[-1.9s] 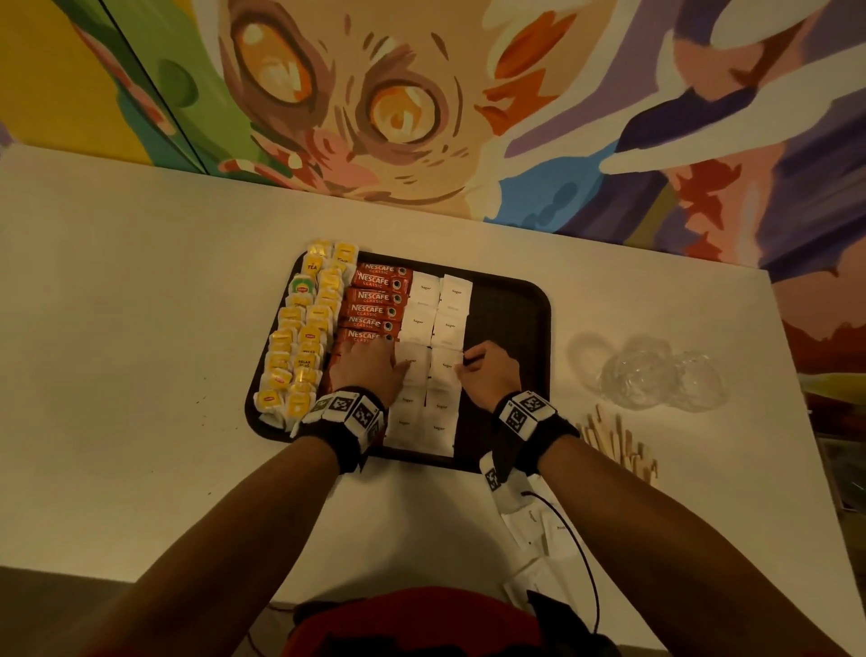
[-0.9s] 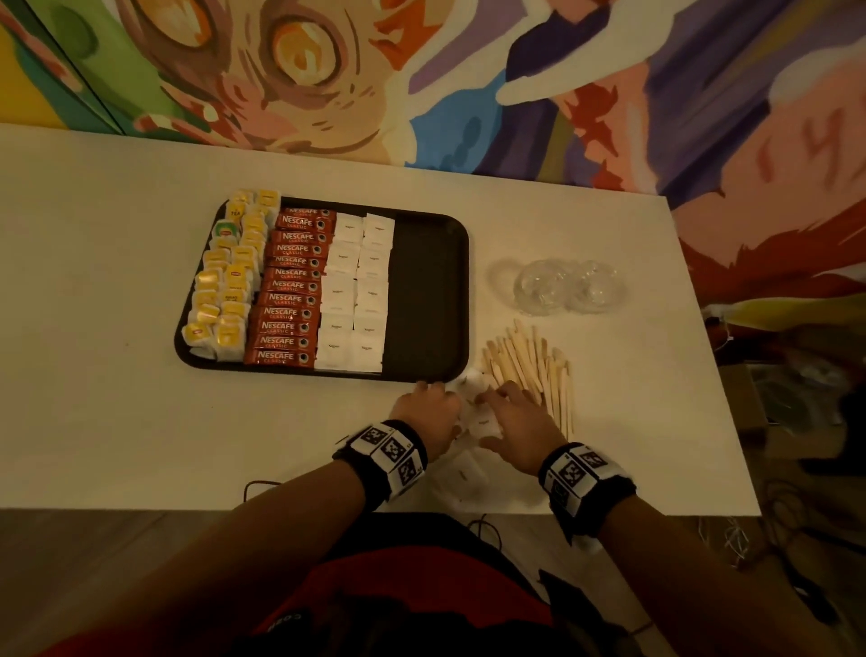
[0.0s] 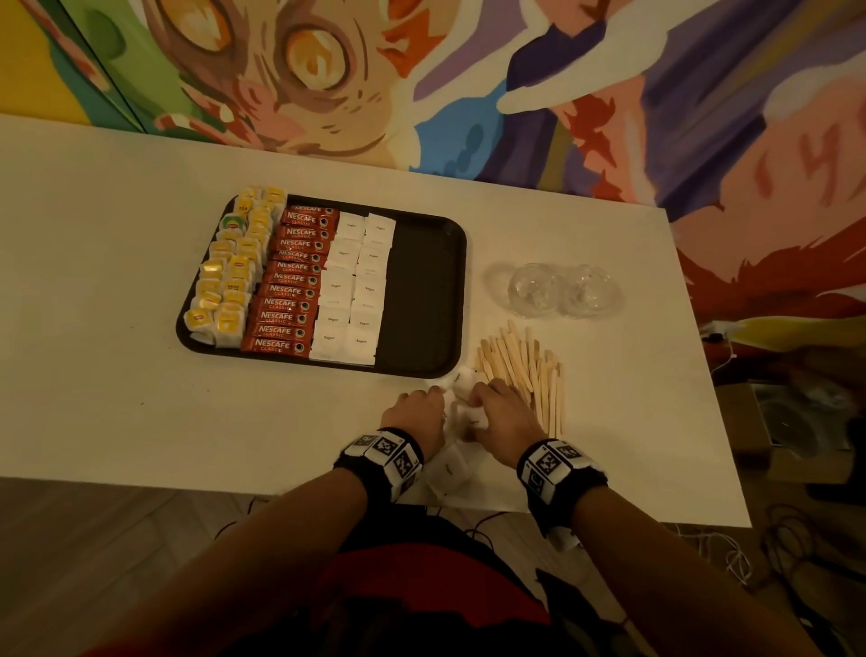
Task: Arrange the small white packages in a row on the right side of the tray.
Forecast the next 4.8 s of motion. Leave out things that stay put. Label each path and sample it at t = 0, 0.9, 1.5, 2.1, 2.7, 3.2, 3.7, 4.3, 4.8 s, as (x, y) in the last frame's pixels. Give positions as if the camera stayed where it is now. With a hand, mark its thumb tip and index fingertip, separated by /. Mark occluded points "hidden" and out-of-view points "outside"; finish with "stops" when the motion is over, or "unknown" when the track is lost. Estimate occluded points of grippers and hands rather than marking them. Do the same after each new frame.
white sugar packet: (448, 410) (359, 339) (329, 294) (336, 291) stops
white sugar packet: (472, 419) (418, 341) (370, 300) stops
white sugar packet: (448, 470) (448, 470) (448, 470) (448, 470) (448, 470) (448, 470) (449, 460) (403, 410) (360, 366)
white sugar packet: (467, 382) hidden hidden hidden hidden hidden (461, 389) (452, 393) (414, 359)
left hand: (443, 415)/(437, 390) (343, 327)/(344, 328) (311, 288)/(309, 287) (323, 305)/(319, 298) (337, 297)/(336, 297) (424, 394)/(425, 393) (457, 484)/(453, 427) (409, 416)/(410, 405) (348, 364)/(351, 372)
right hand: (465, 429)/(470, 404) (415, 345)/(417, 329) (385, 300)/(382, 287) (385, 313)/(378, 293) (395, 315)/(392, 301) (483, 371)/(476, 362) (454, 404)/(472, 375) (453, 398)/(460, 392) (425, 358)/(424, 349)

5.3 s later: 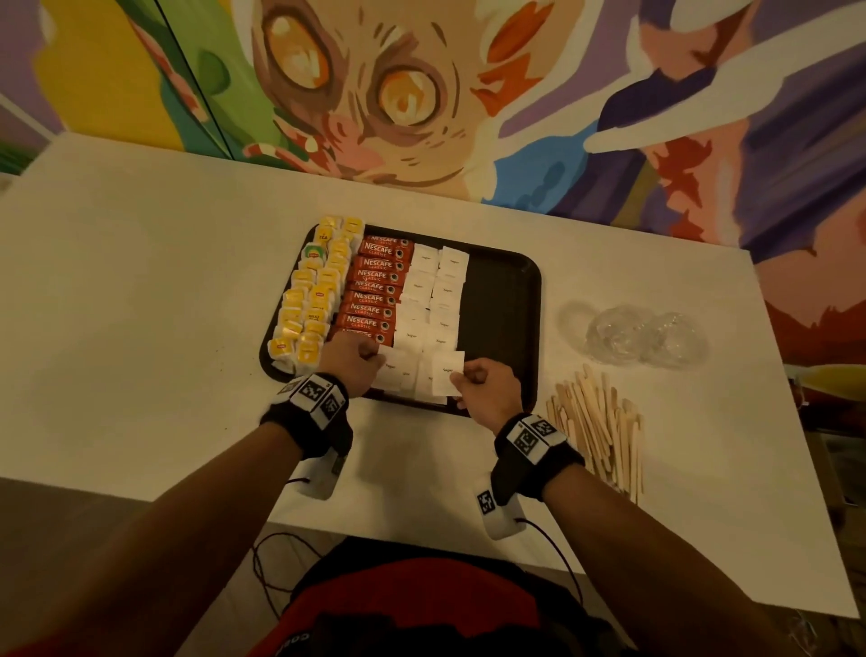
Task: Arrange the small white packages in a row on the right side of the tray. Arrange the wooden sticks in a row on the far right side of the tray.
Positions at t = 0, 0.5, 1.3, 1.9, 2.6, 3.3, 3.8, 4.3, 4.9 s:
bunch of wooden stir sticks: hidden hidden hidden (577, 415) (586, 405) (564, 390) (560, 390) (516, 336) (486, 285)
bunch of wooden stir sticks: hidden hidden hidden (622, 432) (635, 425) (640, 417) (663, 418) (596, 368) (524, 299)
left hand: (384, 354)/(375, 348) (398, 367)/(388, 357) (423, 355)/(417, 348) (583, 420)/(564, 415) (585, 427)/(570, 417) (573, 417)/(548, 401) (565, 393)/(558, 391) (529, 321)/(531, 325) (492, 283)/(489, 289)
right hand: (452, 372)/(456, 370) (444, 385)/(455, 372) (468, 381)/(475, 371) (617, 421)/(639, 419) (633, 439)/(632, 429) (638, 422)/(635, 419) (658, 407)/(646, 402) (587, 347)/(576, 327) (512, 285)/(517, 276)

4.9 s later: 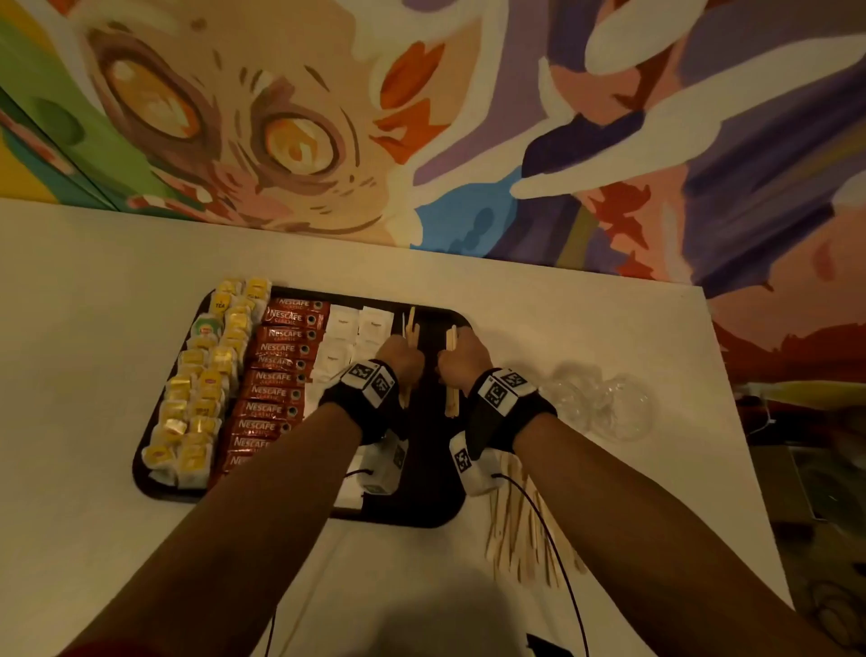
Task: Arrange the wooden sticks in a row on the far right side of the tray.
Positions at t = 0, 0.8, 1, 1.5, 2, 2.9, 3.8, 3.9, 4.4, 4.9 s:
bunch of wooden stir sticks: (452, 370) (432, 348) (432, 350) (431, 345) (429, 335) (432, 350) stops
left hand: (414, 354)/(414, 358) (412, 388)/(416, 333) (410, 391)/(417, 341) (417, 404)/(430, 374) (414, 415)/(412, 367) (413, 393)/(417, 357) (410, 389)/(410, 346) (407, 389)/(407, 347) (394, 380)/(400, 344) (392, 375)/(403, 344)
right hand: (437, 355)/(446, 339) (419, 378)/(417, 352) (434, 368)/(439, 350) (428, 376)/(429, 361) (415, 372)/(416, 347) (430, 378)/(433, 357) (444, 378)/(441, 356) (440, 384)/(437, 357) (437, 380)/(438, 366) (435, 389)/(433, 366)

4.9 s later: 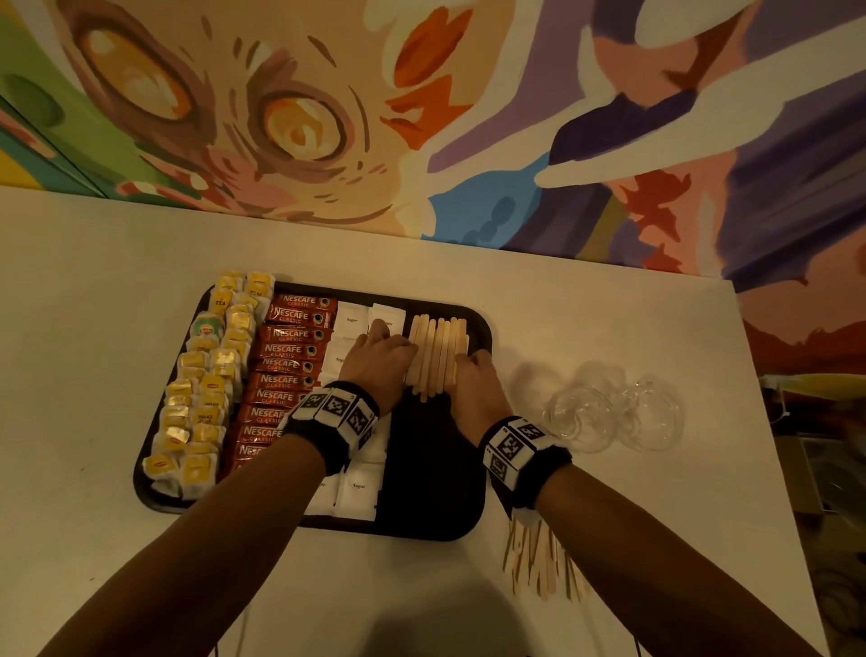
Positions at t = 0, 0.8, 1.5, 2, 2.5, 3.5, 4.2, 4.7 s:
bunch of wooden stir sticks: (525, 554) (525, 554) (525, 554) (525, 554) (543, 520) (526, 492) (532, 503) (517, 503)
bunch of wooden stir sticks: (558, 564) (558, 564) (558, 564) (558, 564) (571, 510) (581, 497) (574, 512) (560, 504)
left hand: (405, 379)/(416, 345) (431, 394)/(427, 351) (433, 389)/(430, 348) (516, 485)/(512, 465) (556, 527)/(511, 490) (511, 525)/(489, 499) (516, 527)/(495, 507) (525, 516)/(496, 494)
right hand: (449, 392)/(447, 368) (460, 390)/(456, 372) (462, 395)/(454, 370) (557, 481)/(553, 475) (551, 523)/(593, 498) (588, 532)/(588, 506) (567, 540)/(583, 514) (557, 544)/(569, 518)

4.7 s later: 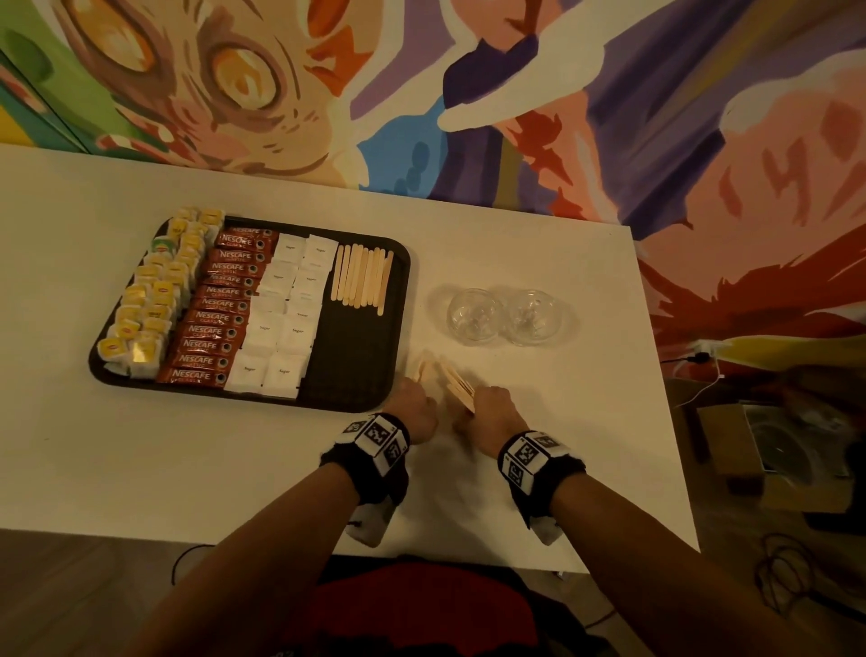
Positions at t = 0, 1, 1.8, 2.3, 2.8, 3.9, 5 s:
bunch of wooden stir sticks: (417, 378) (324, 338) (335, 334) (334, 339) (333, 341) (327, 330) (340, 344)
bunch of wooden stir sticks: (461, 390) (383, 340) (357, 337) (351, 341) (351, 342) (352, 349) (360, 346)
left hand: (424, 390)/(406, 381) (332, 333)/(333, 330) (342, 345)/(339, 340) (326, 373)/(339, 333) (337, 377)/(342, 340) (343, 361)/(336, 338) (338, 361)/(345, 326)
right hand: (456, 421)/(472, 406) (375, 330)/(376, 345) (356, 337)/(370, 328) (353, 360)/(365, 336) (354, 361)/(363, 341) (350, 332)/(359, 307) (345, 354)/(351, 336)

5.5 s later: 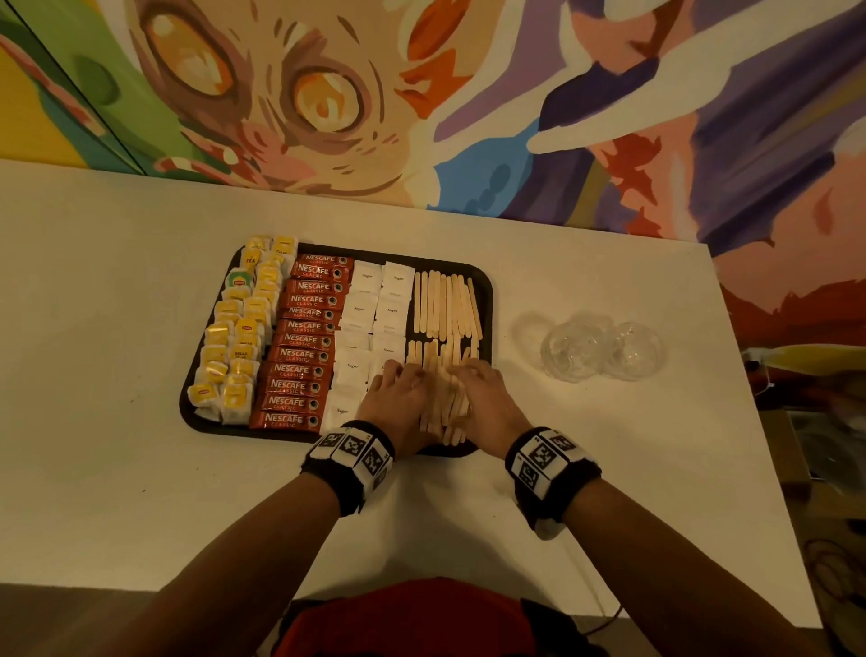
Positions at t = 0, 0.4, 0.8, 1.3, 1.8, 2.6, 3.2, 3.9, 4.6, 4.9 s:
black serving tray: (342, 348) (342, 348) (342, 348) (342, 348) (342, 348) (342, 348) (350, 349) (351, 331) (349, 280) (350, 274)
left hand: (443, 434)/(431, 368) (448, 422)/(431, 371) (443, 417)/(434, 389) (429, 413)/(431, 372) (446, 422)/(445, 377) (419, 414)/(416, 379) (251, 426)/(200, 378) (250, 418)/(197, 358) (265, 349)/(219, 302) (265, 345)/(220, 293)
right hand: (455, 414)/(449, 366) (461, 384)/(456, 350) (452, 399)/(452, 370) (442, 412)/(443, 390) (456, 414)/(451, 385) (464, 422)/(453, 388) (449, 457)/(472, 405) (431, 432)/(481, 383) (427, 367)/(480, 322) (425, 364)/(479, 318)

